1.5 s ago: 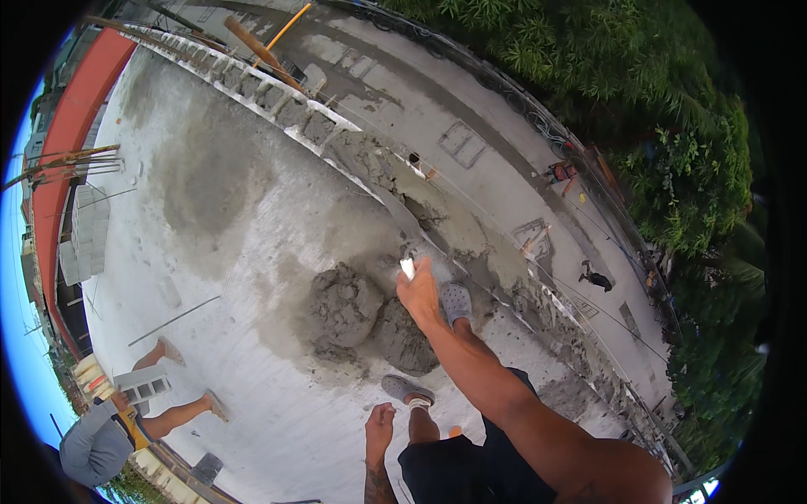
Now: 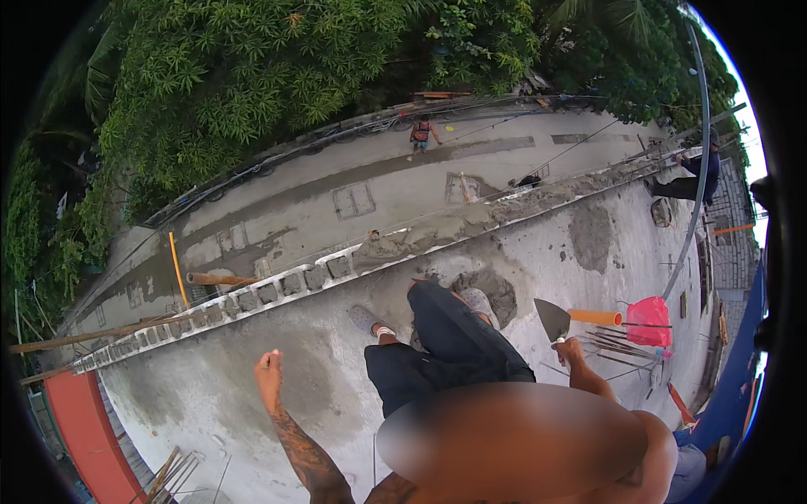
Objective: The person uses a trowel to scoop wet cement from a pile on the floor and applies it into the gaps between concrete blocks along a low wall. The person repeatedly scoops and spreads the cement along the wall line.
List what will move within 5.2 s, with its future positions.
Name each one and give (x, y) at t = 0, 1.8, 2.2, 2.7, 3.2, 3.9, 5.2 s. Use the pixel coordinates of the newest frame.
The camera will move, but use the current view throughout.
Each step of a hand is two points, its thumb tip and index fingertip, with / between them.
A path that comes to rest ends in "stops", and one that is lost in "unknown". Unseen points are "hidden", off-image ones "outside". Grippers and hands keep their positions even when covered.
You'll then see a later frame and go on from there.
steel trowel with white handle: (554, 326) (409, 471) (438, 448) (407, 467) (403, 471) (402, 463) (375, 473)
left hand: (278, 354)/(284, 357) (259, 367)/(256, 365) (227, 406)/(233, 400) (235, 422)/(238, 413) (234, 424)/(237, 418) (244, 388)/(243, 385) (344, 387)/(334, 382)
right hand: (552, 345)/(557, 354) (398, 475)/(394, 481) (410, 452)/(409, 459) (386, 464)/(380, 469) (372, 473)/(368, 475) (365, 464)/(363, 466) (364, 469)/(350, 468)

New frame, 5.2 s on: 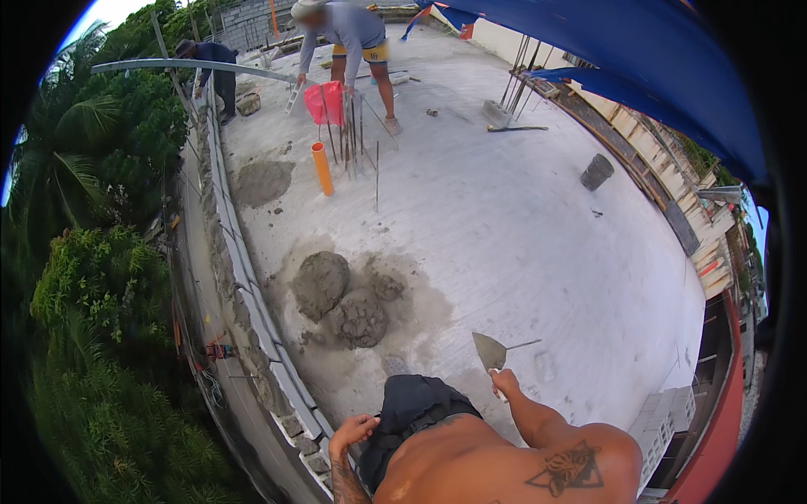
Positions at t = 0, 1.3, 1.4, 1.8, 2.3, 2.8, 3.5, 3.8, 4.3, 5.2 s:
steel trowel with white handle: (492, 358) (475, 342) (475, 340) (463, 342) (452, 325) (458, 330) (451, 321) (438, 312) (420, 308) (420, 309)
left hand: (377, 419)/(377, 427) (393, 417)/(388, 420) (391, 416)/(386, 420) (388, 414)/(394, 420) (386, 424)/(387, 416) (383, 419)/(385, 414) (353, 446)/(360, 445) (357, 461)/(371, 462) (389, 466)/(395, 465) outside
right hand: (489, 371)/(493, 384) (476, 357)/(482, 364) (477, 358)/(483, 365) (467, 358)/(473, 365) (457, 341)/(463, 348) (463, 346)/(469, 353) (466, 338)/(474, 346) (453, 324)/(462, 330) (434, 316)/(445, 321) (431, 317)/(442, 321)

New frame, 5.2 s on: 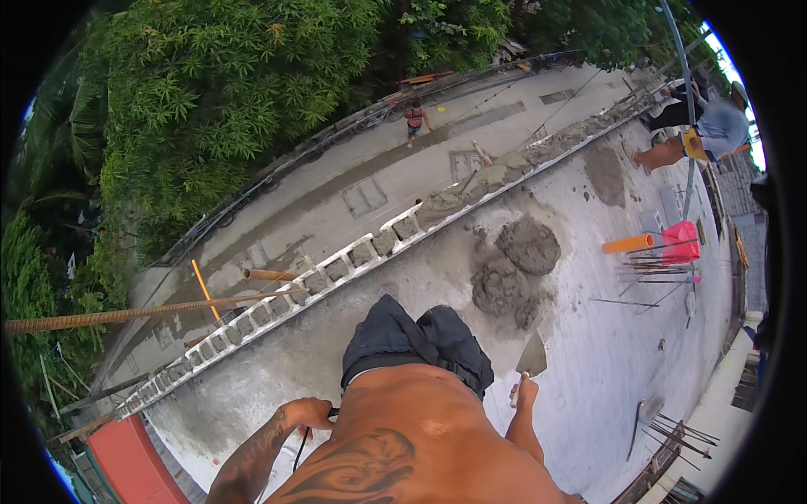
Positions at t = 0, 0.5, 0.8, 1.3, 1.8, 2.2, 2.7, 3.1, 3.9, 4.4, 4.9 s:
steel trowel with white handle: (531, 362) (527, 319) (519, 328) (515, 333) (519, 343) (512, 328) (517, 336) (529, 361) (521, 350) (522, 304) (527, 344)
left hand: (338, 427)/(321, 420) (327, 447)/(334, 442) (311, 440)/(318, 438) (330, 409)/(331, 402) (363, 358)/(359, 355) (363, 352)/(359, 351) (337, 338)/(335, 341) (392, 314)/(384, 316) (477, 332)/(473, 331) (470, 347)/(468, 346) (474, 339)/(470, 339)
right hand: (524, 372)/(518, 382) (520, 338)/(516, 345) (508, 338)/(505, 346) (503, 347)/(498, 354) (506, 353)/(500, 362) (500, 342)/(495, 351) (504, 349)/(496, 361) (518, 370)/(509, 377) (512, 361)/(503, 364) (517, 317)/(510, 321) (516, 348)/(511, 352)

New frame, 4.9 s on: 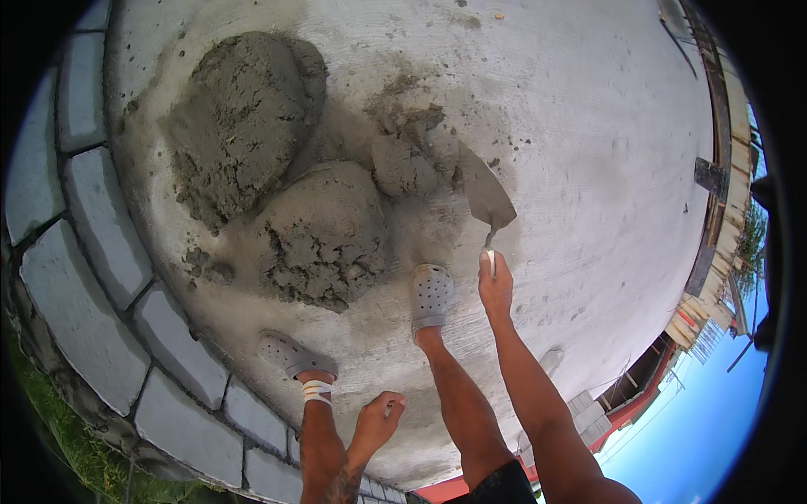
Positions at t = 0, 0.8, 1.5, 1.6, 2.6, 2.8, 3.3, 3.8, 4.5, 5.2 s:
steel trowel with white handle: (489, 202) (451, 198) (356, 176) (369, 177) (393, 158) (471, 203) (376, 162) (345, 186) (465, 225) (393, 154)
left hand: (403, 402)/(401, 399) (403, 399)/(401, 394) (397, 394)/(396, 390) (396, 394)/(395, 389) (399, 391)/(398, 386) (395, 390)/(395, 385) (398, 388)/(397, 383) (425, 399)/(424, 392) (405, 410)/(403, 405) (414, 406)/(412, 402)
right hand: (484, 248)/(483, 253) (466, 233)/(462, 251) (399, 232)/(407, 240) (408, 224)/(418, 233) (417, 221)/(431, 218) (483, 242)/(489, 251) (421, 188)/(433, 215) (381, 237)/(397, 232) (469, 261)/(474, 269) (398, 211)/(409, 216)

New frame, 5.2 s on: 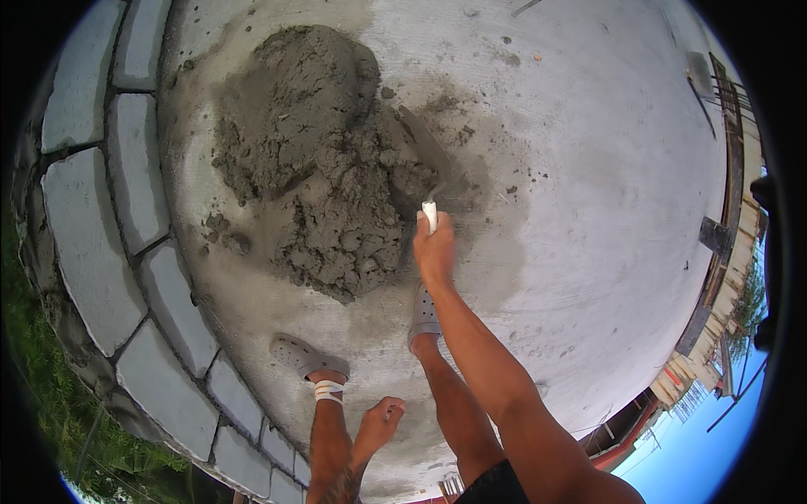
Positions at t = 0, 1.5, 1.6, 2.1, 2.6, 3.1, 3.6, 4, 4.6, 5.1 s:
steel trowel with white handle: (425, 164) (304, 330) (264, 377) (166, 444) (199, 429) (211, 395) (334, 149) (374, 84) (376, 78) (348, 99)
left hand: (401, 407)/(399, 404) (342, 458)/(342, 451) (337, 461)/(337, 455) (328, 477)/(330, 471) (320, 483)/(323, 477) (322, 481)/(324, 474) (343, 430)/(344, 422) (450, 370)/(446, 366) (431, 366)/(428, 364) (442, 372)/(442, 368)
right hand: (421, 215)/(429, 223) (369, 366)/(411, 356) (294, 403)/(329, 375) (157, 441)/(146, 427) (214, 443)/(203, 429) (242, 420)/(257, 398) (386, 199)/(420, 207) (398, 105)/(418, 128) (405, 104)/(417, 132) (414, 120)/(452, 143)

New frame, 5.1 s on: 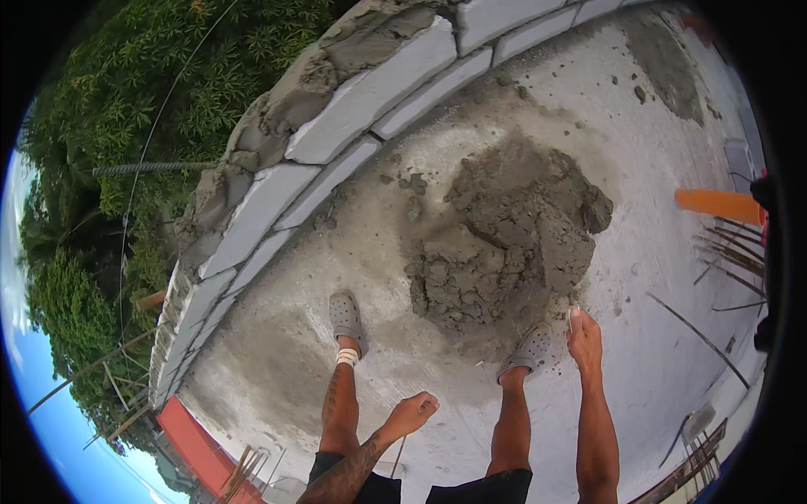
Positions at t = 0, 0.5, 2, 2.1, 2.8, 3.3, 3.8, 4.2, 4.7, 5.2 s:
steel trowel with white handle: (566, 265) (246, 293) (517, 290) (530, 286) (570, 310) (560, 260) (559, 268) (558, 242) (548, 269) (253, 322)
left hand: (436, 406)/(433, 403) (365, 383)/(369, 378) (396, 391)/(395, 387) (401, 393)/(400, 388) (419, 400)/(416, 395) (422, 401)/(421, 397) (420, 398)/(419, 395) (419, 395)/(418, 392) (422, 393)/(420, 390) (397, 384)/(399, 380)
right hand: (573, 310)/(568, 331) (263, 297)/(291, 290) (511, 325)/(504, 341) (519, 317)/(513, 333) (564, 325)/(553, 340) (548, 289)/(547, 296) (552, 306)/(542, 320) (555, 271)/(542, 283) (557, 302)/(551, 323) (274, 337)/(301, 332)

